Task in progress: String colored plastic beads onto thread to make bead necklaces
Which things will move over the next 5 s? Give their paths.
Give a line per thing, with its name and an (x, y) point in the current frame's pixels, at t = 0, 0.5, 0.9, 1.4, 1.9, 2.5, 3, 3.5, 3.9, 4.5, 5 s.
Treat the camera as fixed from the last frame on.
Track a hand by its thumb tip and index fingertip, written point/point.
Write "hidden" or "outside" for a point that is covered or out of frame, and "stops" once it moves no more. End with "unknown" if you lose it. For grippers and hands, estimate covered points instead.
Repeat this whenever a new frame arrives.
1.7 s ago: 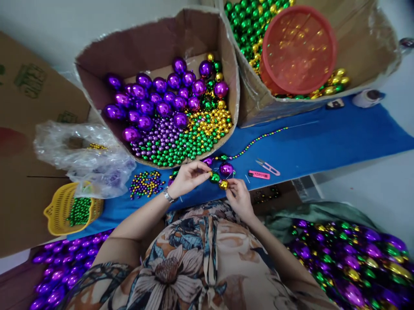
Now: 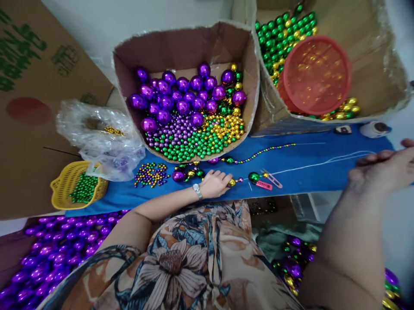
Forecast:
long beading needle: (294, 151) (264, 156) (244, 159) (223, 154) (221, 158) (224, 167) (223, 157) (223, 156) (219, 152) (228, 174) (255, 177)
multicolored bead strand: (212, 164) (221, 164) (211, 167) stops
large purple bead: (197, 120) (197, 120) (198, 119) (205, 134) (205, 138) (218, 154) (228, 165) (229, 165) (227, 164) (232, 179) (235, 181)
small green bead: hidden hidden hidden hidden hidden hidden hidden hidden (212, 141) (227, 173) (226, 173)
medium gold bead: (232, 183) (220, 168) (225, 172) (225, 172) (225, 172) hidden hidden hidden hidden hidden hidden
medium green bead: (254, 177) (239, 168) (239, 168) (239, 168) (239, 168) (239, 168) (239, 168) (239, 168) (239, 168) (239, 168) hidden
left hand: (229, 188)/(230, 177) (216, 163)/(213, 158) (204, 126)/(202, 111) (202, 132)/(204, 126) (212, 148)/(204, 126) (218, 163)/(219, 150) (204, 139)/(206, 134) (208, 136)/(210, 134) (213, 138)/(215, 139) (228, 174)/(228, 170) (244, 183)/(249, 181)

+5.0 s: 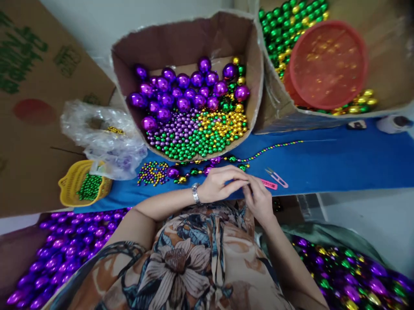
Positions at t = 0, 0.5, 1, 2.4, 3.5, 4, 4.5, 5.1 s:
long beading needle: (256, 178) (318, 187) hidden hidden (232, 153) (227, 161) (229, 166) (227, 155)
large purple bead: (236, 181) (238, 183) (240, 184) (221, 178) (218, 179) stops
medium gold bead: hidden hidden hidden hidden (223, 126) (213, 136) (224, 156) (234, 165)
left hand: (244, 183)/(250, 181) (254, 200)/(264, 176) (248, 198)/(247, 175) (223, 183)/(225, 168) (222, 122)/(222, 121) (211, 131)/(213, 133) (224, 154)/(224, 149) (190, 131)/(193, 127)
right hand: (246, 185)/(242, 176) (303, 185)/(289, 174) unknown

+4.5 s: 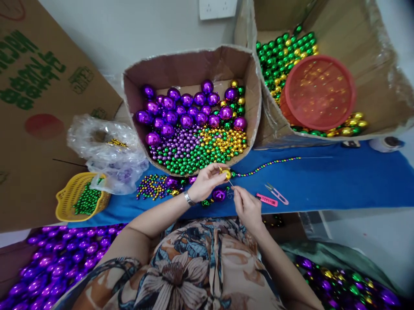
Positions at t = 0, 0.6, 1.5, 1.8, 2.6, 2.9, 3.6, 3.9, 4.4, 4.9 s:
long beading needle: (230, 183) (228, 171) (221, 166) (222, 168) (236, 161) (235, 160) (232, 167) (233, 169) (231, 171) (239, 157)
medium gold bead: (226, 174) (236, 182) (230, 178) (231, 179) (248, 176) (247, 175) (242, 178) (241, 178) (238, 180) (252, 182)
small light purple bead: hidden hidden (210, 149) (214, 155) (240, 168) (238, 166) (234, 169) (233, 170) (230, 171) (245, 173)
medium green bead: hidden hidden hidden hidden hidden (230, 142) (226, 154) (229, 160) (227, 163) (243, 164)
left hand: (226, 173)/(226, 167) (193, 147)/(196, 143) (210, 149)/(212, 146) (214, 153)/(215, 152) (233, 129)/(234, 123) (235, 148)/(234, 136) (227, 160)/(231, 150) (230, 166)/(234, 157) (233, 170)/(228, 152) (230, 147)/(233, 145)
right hand: (236, 193)/(231, 188) (240, 192)/(236, 188) (236, 190)/(232, 185) (236, 190)/(232, 185) (249, 187)/(245, 184) (248, 186)/(244, 182) (245, 188)/(240, 183) (244, 188)/(240, 184) (243, 189)/(241, 180) (252, 189)/(255, 176)

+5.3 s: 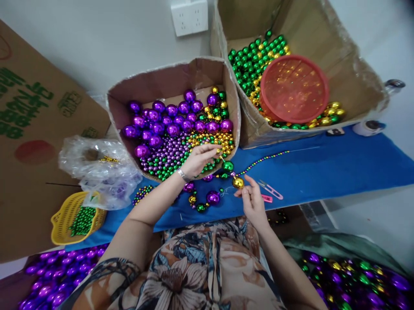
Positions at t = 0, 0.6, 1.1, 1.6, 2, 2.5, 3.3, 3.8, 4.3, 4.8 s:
long beading needle: (224, 160) (227, 176) (237, 177) (229, 173) (226, 175) (218, 182) (212, 179) (219, 185) (216, 168) (216, 167)
medium gold bead: (238, 183) (234, 185) (225, 202) stops
medium green bead: (228, 166) (222, 171) (230, 190) stops
small gold bead: (220, 151) (215, 163) hidden hidden hidden hidden hidden hidden hidden hidden
large purple bead: hidden hidden hidden hidden hidden (174, 142) (195, 158) (206, 169) (225, 181) (226, 181)
left hand: (219, 150)/(222, 147) (217, 166)/(217, 159) (231, 174)/(232, 175) (222, 159)/(221, 161) (183, 150)/(179, 144) (178, 146)/(171, 137) (195, 157)/(193, 154) (214, 178)/(201, 162) (206, 167)/(205, 157) (205, 155)/(207, 153)
right hand: (244, 190)/(244, 177) (240, 191)/(238, 179) (244, 191)/(240, 177) (237, 186)/(231, 184) (231, 190)/(228, 183) (228, 193)/(224, 191) (227, 197)/(223, 193) (226, 195)/(222, 192) (231, 194)/(228, 191) (233, 194)/(230, 191)

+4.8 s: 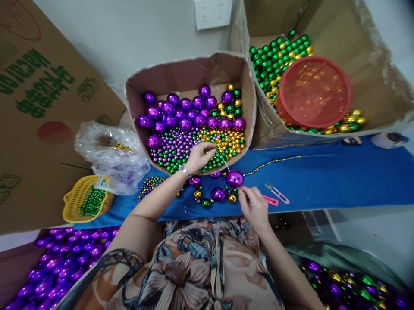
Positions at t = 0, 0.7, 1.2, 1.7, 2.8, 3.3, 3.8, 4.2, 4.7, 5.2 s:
long beading needle: (226, 164) (223, 165) (242, 171) (252, 176) hidden (316, 159) (392, 151) (376, 142) outside outside
multicolored bead strand: (210, 184) (210, 184) (210, 184) (210, 184) (225, 183) (223, 182) (224, 181) (224, 182) (229, 186) (231, 187)
large purple bead: (218, 195) (218, 195) (218, 195) (218, 195) hidden hidden hidden hidden hidden (230, 197)
medium green bead: (236, 188) (236, 188) (236, 188) (236, 188) hidden hidden hidden hidden (260, 189) (262, 192)
large purple bead: (235, 178) (232, 179) (244, 175) (250, 180) (247, 190) (249, 184) (251, 179) (250, 184) (276, 177) (277, 179)
small green bead: (215, 148) (217, 154) (237, 164) (251, 172) hidden hidden (260, 178) (261, 180) (293, 171) (297, 177)
left hand: (215, 151)/(217, 149) (218, 153)/(215, 152) (241, 167)/(238, 161) (253, 171)/(253, 170) (260, 184)/(259, 186) (261, 185)/(261, 186) (263, 183)/(264, 179) (262, 195)/(264, 177) (249, 203)/(254, 193) (247, 196)/(252, 195)
right hand: (240, 191)/(237, 189) (240, 192)/(236, 190) (253, 187)/(249, 186) (252, 187)/(252, 185) (295, 179)/(291, 172) (281, 174)/(273, 174) (327, 162)/(315, 162) (330, 154)/(320, 154) (408, 137)/(391, 137) (381, 151)/(371, 150)

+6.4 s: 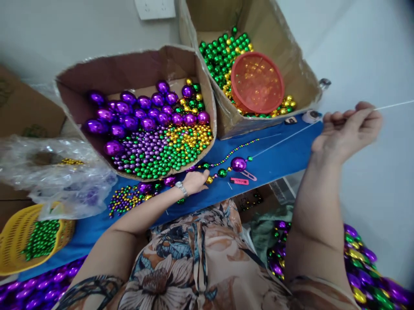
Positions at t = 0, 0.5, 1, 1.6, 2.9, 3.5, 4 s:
long beading needle: (391, 106) hidden hidden (317, 96) (221, 144) (202, 158) (203, 163)
multicolored bead strand: (197, 175) (189, 177) (193, 180) (192, 175) (189, 186) stops
large purple bead: hidden hidden (197, 202) hidden (186, 204) stops
medium gold bead: (210, 180) hidden hidden hidden (198, 189) stops
medium green bead: (222, 173) (223, 183) (226, 197) (218, 184) (210, 181) stops
large purple bead: (239, 164) (232, 180) (242, 189) (218, 167) stops
small green bead: (250, 158) (250, 168) (249, 182) hidden hidden hidden hidden
medium gold bead: hidden hidden hidden hidden (187, 104) (189, 138) (191, 148)
left hand: (208, 188)/(207, 175) (233, 194)/(235, 167) (215, 197)/(219, 194) (210, 199)/(210, 195) (189, 103)/(188, 100) (186, 134)/(189, 132) (195, 149)/(192, 141)

